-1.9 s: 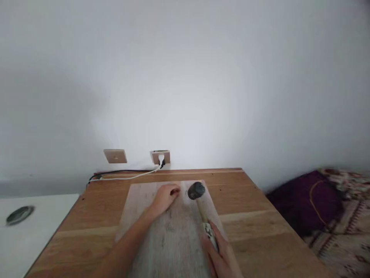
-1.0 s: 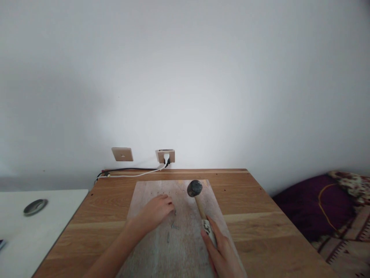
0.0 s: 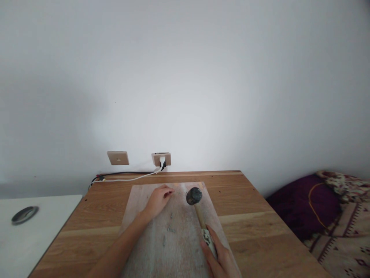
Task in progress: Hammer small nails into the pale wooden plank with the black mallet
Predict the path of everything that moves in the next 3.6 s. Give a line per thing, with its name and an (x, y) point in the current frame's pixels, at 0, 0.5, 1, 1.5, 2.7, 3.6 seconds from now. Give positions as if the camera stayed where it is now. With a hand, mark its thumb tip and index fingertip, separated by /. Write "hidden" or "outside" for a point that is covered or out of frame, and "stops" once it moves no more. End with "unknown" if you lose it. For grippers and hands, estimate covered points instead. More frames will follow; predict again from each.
black mallet with wooden handle: (199, 215) (191, 210) (186, 207) (196, 211) (188, 209) (189, 216)
left hand: (170, 193)/(175, 193) (171, 196)/(175, 193) (168, 212)/(172, 212) (164, 198)/(169, 197) (167, 227)/(170, 228) (157, 197)/(161, 195)
right hand: (205, 240)/(204, 227) (196, 233)/(197, 220) (190, 228)/(189, 215) (198, 235)/(199, 222) (190, 229)/(191, 218) (192, 239)/(192, 226)

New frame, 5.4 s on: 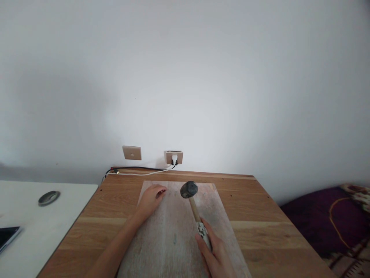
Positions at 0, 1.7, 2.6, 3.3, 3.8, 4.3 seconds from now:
black mallet with wooden handle: hidden (193, 211) (176, 212) (170, 209) (173, 209) (205, 229)
left hand: (164, 193)/(168, 192) (162, 203)/(166, 202) (157, 193)/(161, 192) (157, 193)/(162, 190) (155, 195)/(159, 182) (154, 194)/(158, 182)

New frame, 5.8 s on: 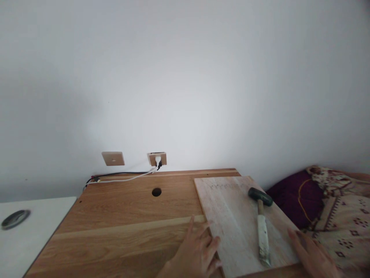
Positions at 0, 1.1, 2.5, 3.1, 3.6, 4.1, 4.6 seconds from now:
pale wooden plank: (242, 219) (169, 224) stops
bunch of small metal nails: (220, 186) (220, 186) (220, 186) (220, 186) (220, 186) (149, 189) hidden
left hand: (223, 269)/(223, 242) (123, 247)/(131, 238) (145, 194)/(151, 192) (146, 189)/(149, 194) (151, 193)/(154, 199) (151, 182)/(153, 184) (156, 195)/(159, 197)

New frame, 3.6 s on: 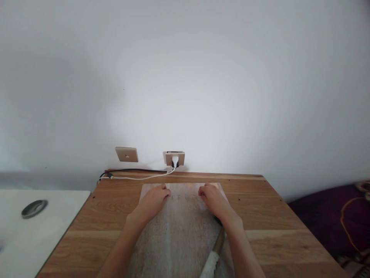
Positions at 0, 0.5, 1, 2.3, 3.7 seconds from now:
bunch of small metal nails: (184, 196) (163, 191) hidden (175, 194) (179, 219)
left hand: (166, 196)/(169, 203) (168, 184)/(169, 186) (172, 198)/(174, 201) (175, 183)/(177, 184) outside
right hand: (204, 194)/(199, 198) (197, 194)/(190, 196) (188, 196)/(183, 198) (183, 189)/(175, 185) (254, 248)/(252, 233)

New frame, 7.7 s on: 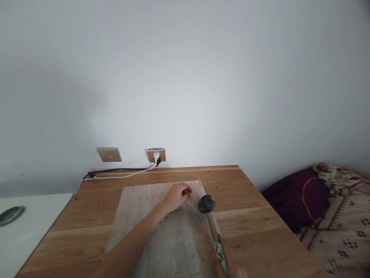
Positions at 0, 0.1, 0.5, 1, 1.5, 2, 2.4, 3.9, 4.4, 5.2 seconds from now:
black mallet with wooden handle: hidden hidden (211, 215) (201, 207) (201, 208) (201, 209) (201, 209) hidden (195, 210) (198, 211)
left hand: (187, 196)/(192, 194) (188, 195)/(192, 194) (188, 196)/(192, 193) (187, 196)/(192, 188) (186, 197)/(193, 190) (185, 196)/(191, 190) (164, 217)/(171, 215) (175, 197)/(183, 188) (168, 216)/(169, 219) (174, 196)/(176, 196)

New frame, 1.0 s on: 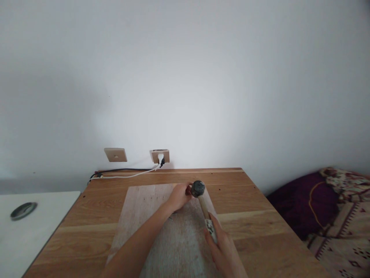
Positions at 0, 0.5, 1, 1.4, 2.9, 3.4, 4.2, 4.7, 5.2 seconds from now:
black mallet with wooden handle: (204, 208) (205, 209) (205, 210) (205, 211) hidden (199, 211) (202, 212) (195, 212) (188, 210)
left hand: (190, 197)/(196, 190) (190, 198)/(196, 192) (188, 197)/(195, 191) (168, 217)/(175, 215) (178, 197)/(186, 189) (172, 216)/(173, 219) (178, 196)/(180, 197) (177, 197)/(181, 197) (165, 209)/(168, 205)

